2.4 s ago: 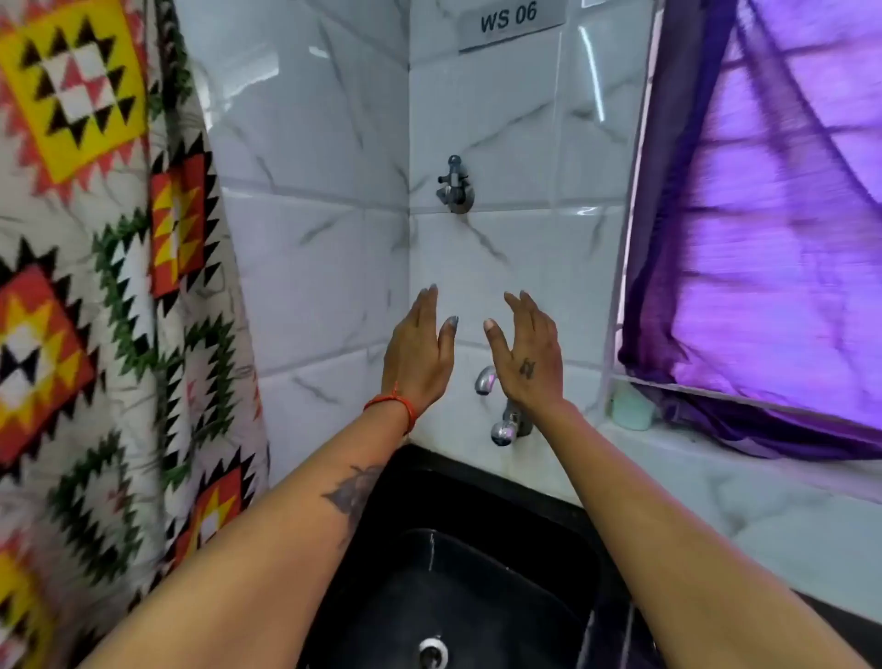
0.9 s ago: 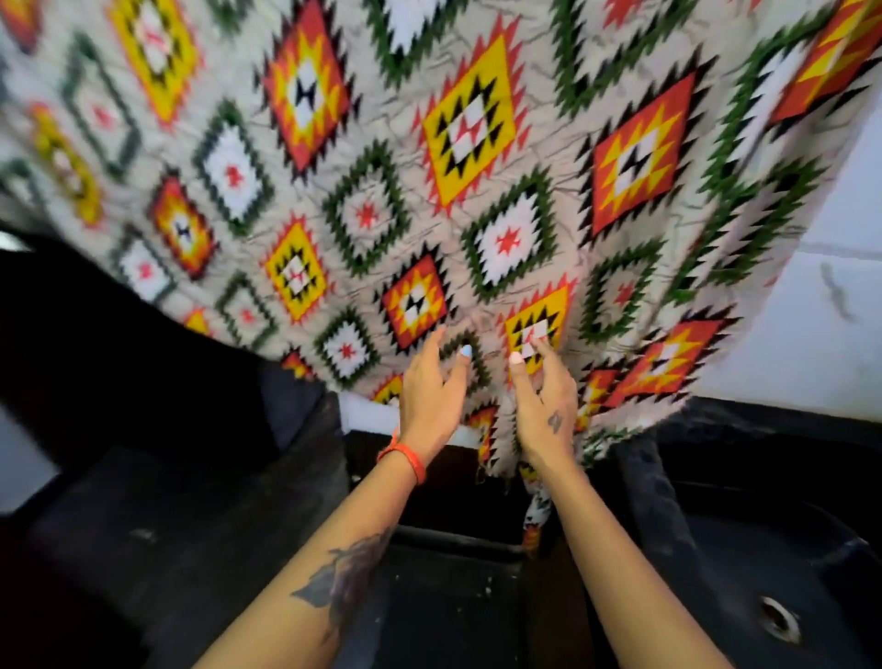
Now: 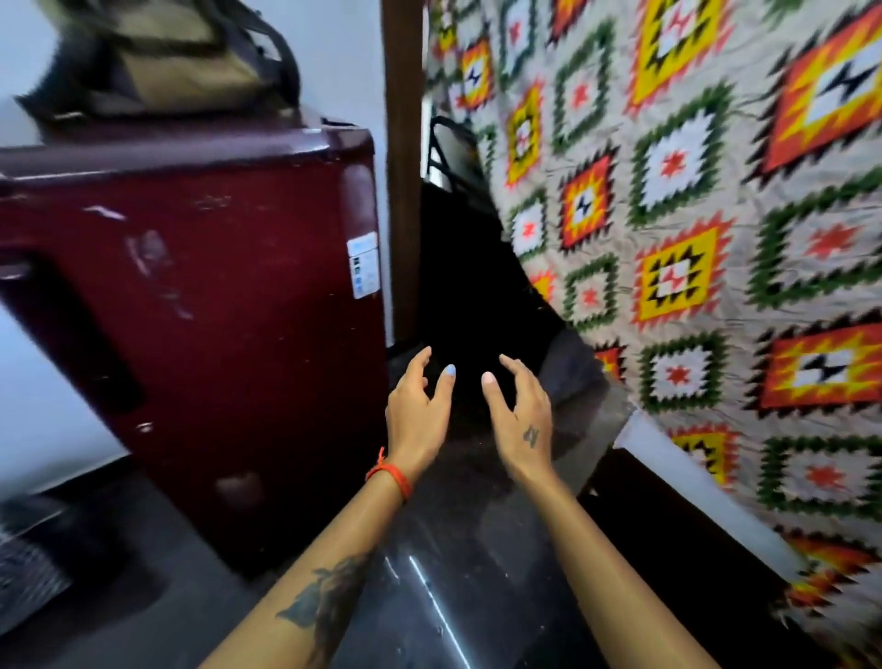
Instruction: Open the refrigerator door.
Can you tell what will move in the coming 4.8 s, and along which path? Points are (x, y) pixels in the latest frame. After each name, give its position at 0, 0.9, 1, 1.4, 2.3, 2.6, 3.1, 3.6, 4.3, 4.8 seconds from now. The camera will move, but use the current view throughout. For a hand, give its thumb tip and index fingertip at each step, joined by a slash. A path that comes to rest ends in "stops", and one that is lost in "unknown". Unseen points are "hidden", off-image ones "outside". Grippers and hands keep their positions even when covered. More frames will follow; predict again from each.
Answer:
maroon refrigerator door: (234, 352) (234, 352) (234, 352) (234, 352) (228, 305) (233, 320) (254, 362) (299, 396) (352, 409) (408, 385)
left hand: (449, 367)/(428, 343) (158, 393)/(118, 392) (132, 392)/(90, 392) (60, 356)/(19, 356) (55, 341)/(54, 330) (72, 366)/(67, 356) (105, 416)/(82, 405) (209, 443)/(112, 404) (322, 491)/(291, 430) (424, 423)/(392, 377)
right hand: (485, 376)/(500, 352) (204, 381)/(216, 353) (181, 380)/(193, 351) (100, 349)/(125, 323) (31, 309)/(67, 304) (43, 334)/(74, 331) (122, 391)/(144, 367) (287, 426)/(302, 385) (325, 486)/(311, 421) (477, 441)/(470, 393)

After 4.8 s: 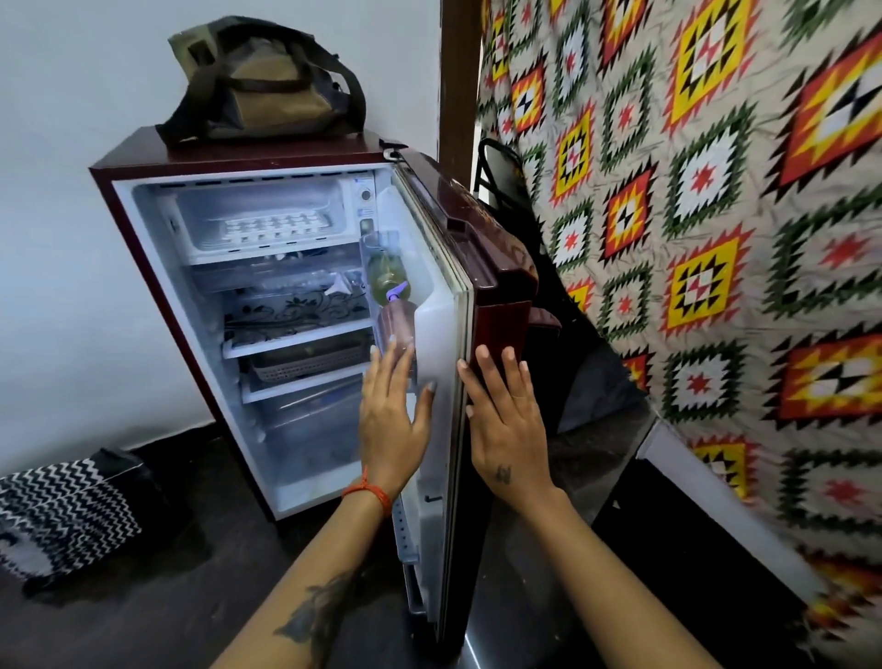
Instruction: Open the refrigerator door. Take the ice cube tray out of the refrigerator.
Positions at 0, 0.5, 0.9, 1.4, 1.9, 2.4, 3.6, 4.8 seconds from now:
maroon refrigerator door: (430, 366) (466, 375) (484, 358) (498, 344) (500, 336) (518, 337) stops
left hand: (431, 381)/(409, 342) (519, 370)/(500, 336) (548, 340)/(525, 306) (583, 327)/(568, 291) (590, 316)/(573, 283) (467, 363)/(441, 350) (297, 301)/(274, 295) (242, 221)/(216, 230)
right hand: (474, 400)/(468, 355) (572, 376)/(584, 332) (564, 351)/(575, 314) (596, 328)/(620, 295) (607, 311)/(631, 283) (499, 365)/(512, 344) (330, 300)/(349, 288) (306, 219)/(321, 210)

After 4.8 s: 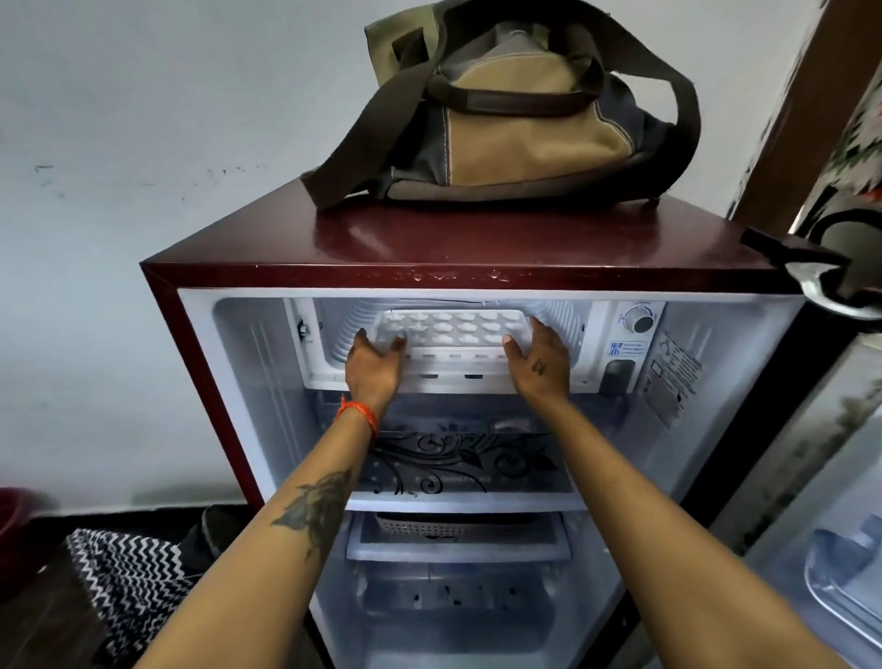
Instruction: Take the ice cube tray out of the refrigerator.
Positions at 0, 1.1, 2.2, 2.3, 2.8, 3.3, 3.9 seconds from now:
white ice cube tray: (452, 330) (455, 402) (506, 652) outside outside hidden hidden
left hand: (404, 330)/(363, 330) (375, 424)/(362, 421) (363, 630)/(360, 565) outside/(386, 601) outside unknown
right hand: (507, 336)/(533, 319) (531, 424)/(561, 399) outside outside unknown

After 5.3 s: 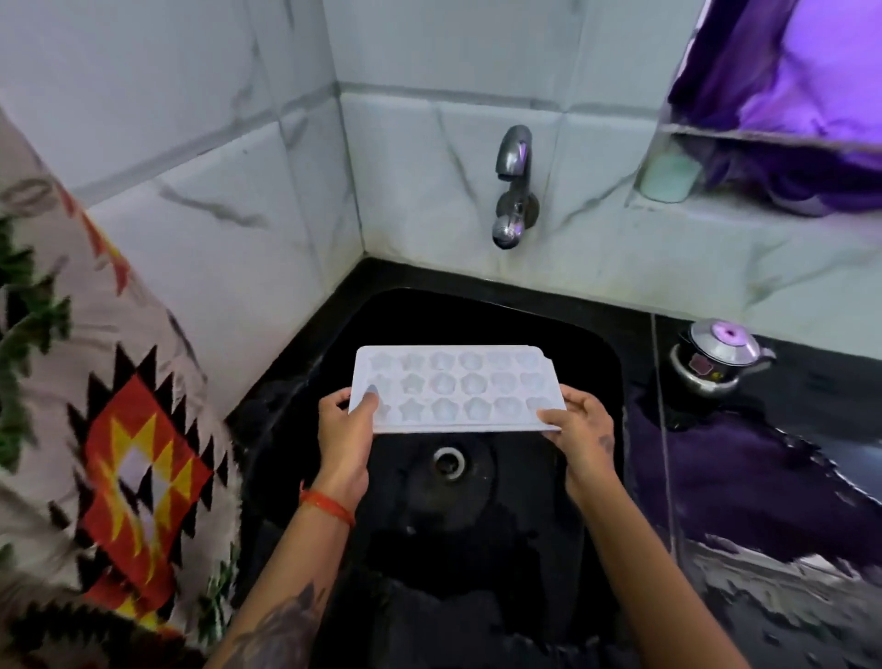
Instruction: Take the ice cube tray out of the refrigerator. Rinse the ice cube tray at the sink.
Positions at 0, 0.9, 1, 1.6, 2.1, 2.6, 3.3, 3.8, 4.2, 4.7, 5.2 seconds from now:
white ice cube tray: (456, 389) (457, 353) (460, 355) (456, 361) (452, 367) (441, 358) (442, 331) (456, 325) (481, 323) (512, 334) (547, 326)
left hand: (376, 386)/(365, 388) (374, 344)/(381, 342) (378, 345)/(384, 344) (374, 352)/(382, 350) (367, 359)/(374, 357) (371, 343)/(375, 325) (367, 355)/(355, 329) (402, 376)/(402, 351) (419, 368)/(424, 344) (436, 341)/(431, 322) (467, 350)/(469, 334)
right hand: (539, 415)/(551, 392) (488, 237)/(513, 199) (492, 239)/(508, 200) (495, 246)/(502, 210) (505, 251)/(509, 227) (527, 315)/(512, 357) (528, 321)/(519, 300) (513, 289)/(518, 268) (541, 287)/(549, 271) (583, 339)/(592, 325) (621, 330)/(636, 307)

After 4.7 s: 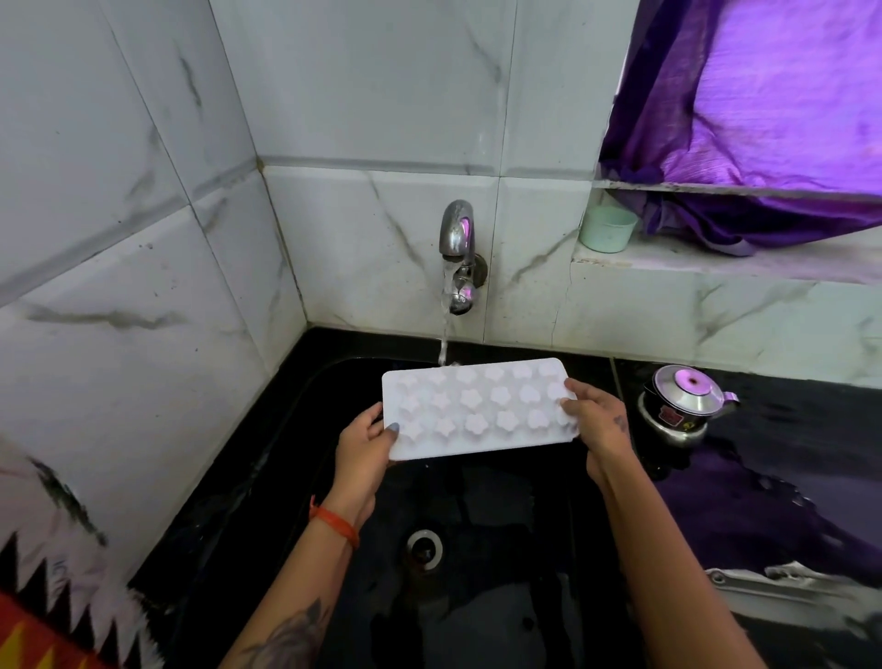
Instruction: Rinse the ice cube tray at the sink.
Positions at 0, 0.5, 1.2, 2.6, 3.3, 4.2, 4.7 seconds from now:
white ice cube tray: (478, 408) (514, 394) (449, 384) (400, 375) (453, 396) (482, 400) (511, 388)
left hand: (395, 429)/(388, 404) (432, 430)/(431, 410) (371, 391)/(366, 367) (324, 407)/(315, 386) (329, 401)/(365, 402) (390, 431)/(387, 399) (425, 417)/(424, 395)
right hand: (553, 406)/(559, 386) (590, 395)/(601, 366) (526, 402)/(529, 380) (480, 364)/(480, 338) (577, 358)/(533, 383) (573, 394)/(561, 393) (610, 383)/(599, 384)

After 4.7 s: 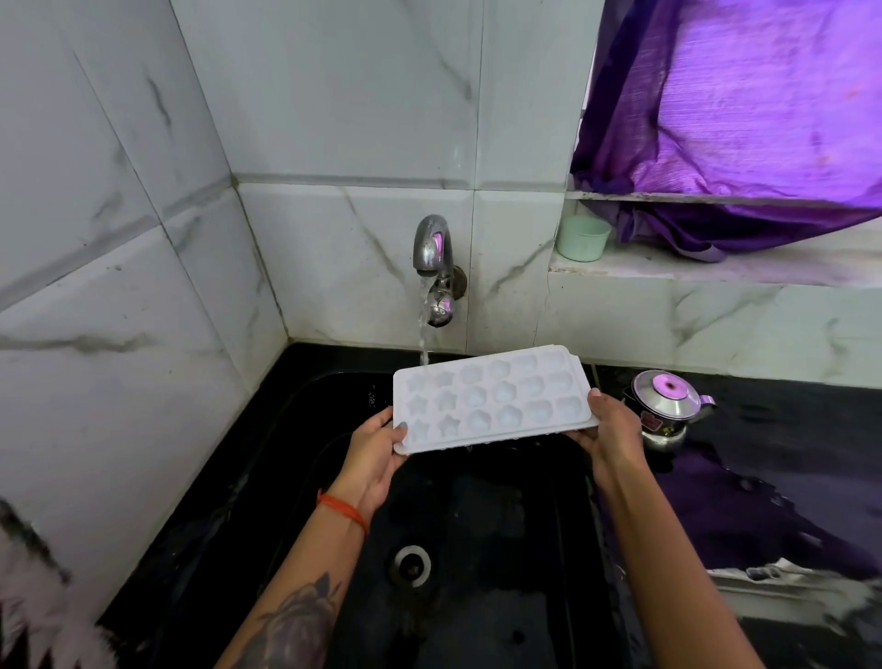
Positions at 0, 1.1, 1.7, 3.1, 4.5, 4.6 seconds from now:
white ice cube tray: (492, 399) (422, 407) (366, 433) (408, 394) (397, 399) (398, 401)
left hand: (406, 432)/(406, 409) (329, 419)/(334, 406) (269, 468)/(283, 457) (316, 415)/(319, 407) (304, 410)/(309, 398) (306, 413)/(313, 406)
right hand: (588, 391)/(578, 393) (514, 399)/(501, 404) (458, 403)/(445, 414) (498, 381)/(490, 373) (483, 403)/(481, 391) (484, 404)/(481, 393)

